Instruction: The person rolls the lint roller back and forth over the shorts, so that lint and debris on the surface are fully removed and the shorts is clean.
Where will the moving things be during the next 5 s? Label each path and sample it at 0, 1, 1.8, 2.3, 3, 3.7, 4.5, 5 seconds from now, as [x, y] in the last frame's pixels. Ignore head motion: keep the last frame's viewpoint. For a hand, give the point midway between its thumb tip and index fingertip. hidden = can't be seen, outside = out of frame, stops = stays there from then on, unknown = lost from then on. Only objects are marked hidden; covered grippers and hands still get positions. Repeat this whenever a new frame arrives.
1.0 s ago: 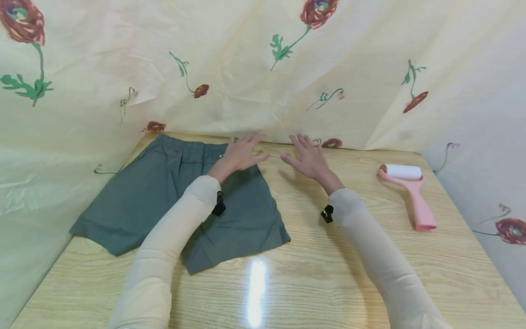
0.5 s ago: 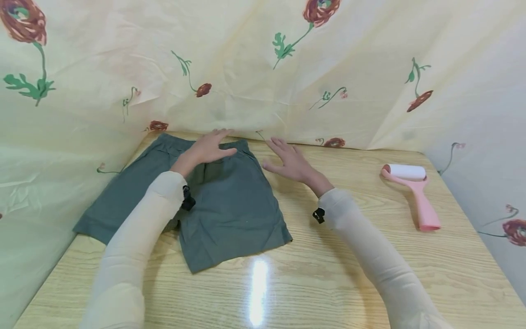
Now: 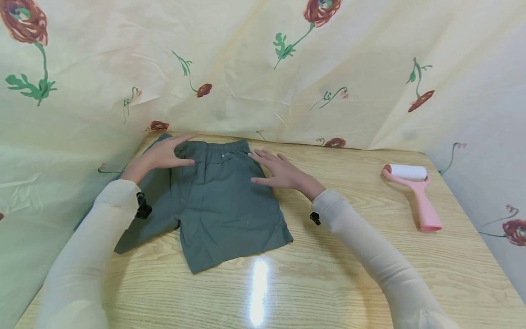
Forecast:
dark gray-green shorts: [192, 192] [194, 191] [230, 194] [255, 194] [274, 195] [282, 196] stops
left hand: [203, 149] [190, 170] [222, 169] [245, 171] [260, 175] [268, 177] [259, 181] [259, 181]
right hand: [259, 166] [264, 183] [299, 186] [321, 186] [341, 189] [350, 190] [376, 179] [421, 186]

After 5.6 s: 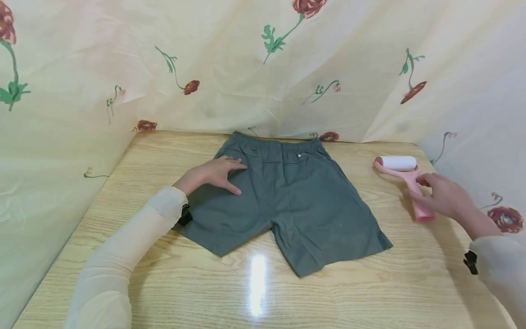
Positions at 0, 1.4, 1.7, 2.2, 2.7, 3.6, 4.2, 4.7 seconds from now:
pink lint roller: [408, 177] [367, 143] [357, 137] [316, 131] [275, 149] [269, 168] [283, 171] [299, 175]
right hand: [421, 186] [385, 152] [375, 145] [335, 137] [296, 153] [288, 169] [302, 173] [318, 176]

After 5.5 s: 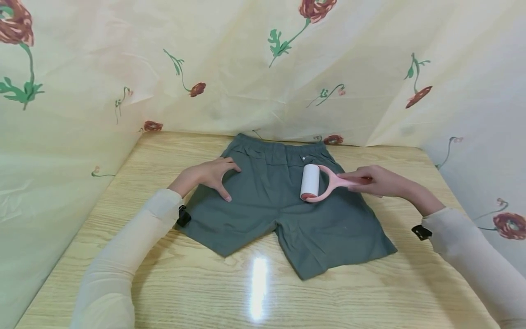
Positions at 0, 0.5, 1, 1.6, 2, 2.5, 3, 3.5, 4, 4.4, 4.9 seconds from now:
pink lint roller: [333, 182] [345, 184] [335, 181] [313, 175] [302, 171] [296, 169] [280, 167] [275, 169] [288, 173] [300, 179] [318, 184]
right hand: [352, 183] [365, 185] [356, 181] [334, 176] [322, 172] [316, 170] [299, 168] [294, 171] [307, 175] [318, 181] [337, 186]

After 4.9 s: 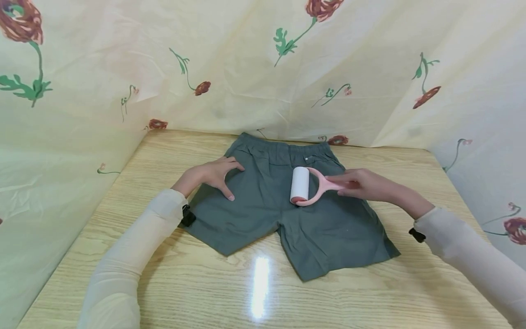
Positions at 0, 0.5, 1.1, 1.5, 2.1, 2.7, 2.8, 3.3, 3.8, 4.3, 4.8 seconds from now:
pink lint roller: [322, 185] [342, 189] [336, 185] [316, 181] [293, 178] [272, 178] [272, 178] [284, 181] [300, 184] [318, 188] [340, 190]
right hand: [341, 187] [362, 190] [356, 187] [337, 184] [314, 179] [293, 179] [292, 179] [302, 182] [318, 186] [337, 191] [360, 194]

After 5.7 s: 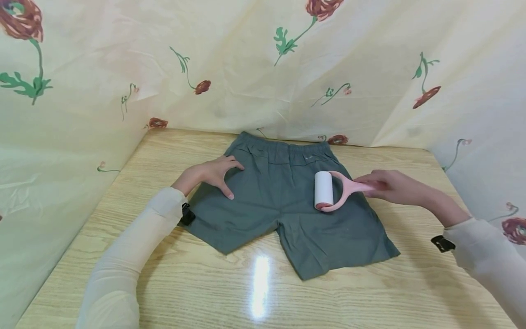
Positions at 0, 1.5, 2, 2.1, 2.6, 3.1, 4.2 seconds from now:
pink lint roller: [347, 186] [290, 173] [272, 175] [270, 176] [270, 181] [289, 185] [345, 189]
right hand: [368, 190] [309, 175] [291, 177] [288, 178] [288, 182] [308, 186] [364, 190]

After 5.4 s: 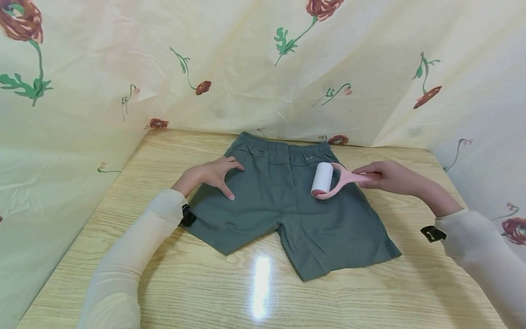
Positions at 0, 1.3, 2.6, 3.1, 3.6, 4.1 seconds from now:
pink lint roller: [344, 177] [316, 166] [365, 185] [349, 182] [332, 179] [317, 175]
right hand: [365, 180] [335, 170] [387, 187] [370, 184] [352, 181] [337, 179]

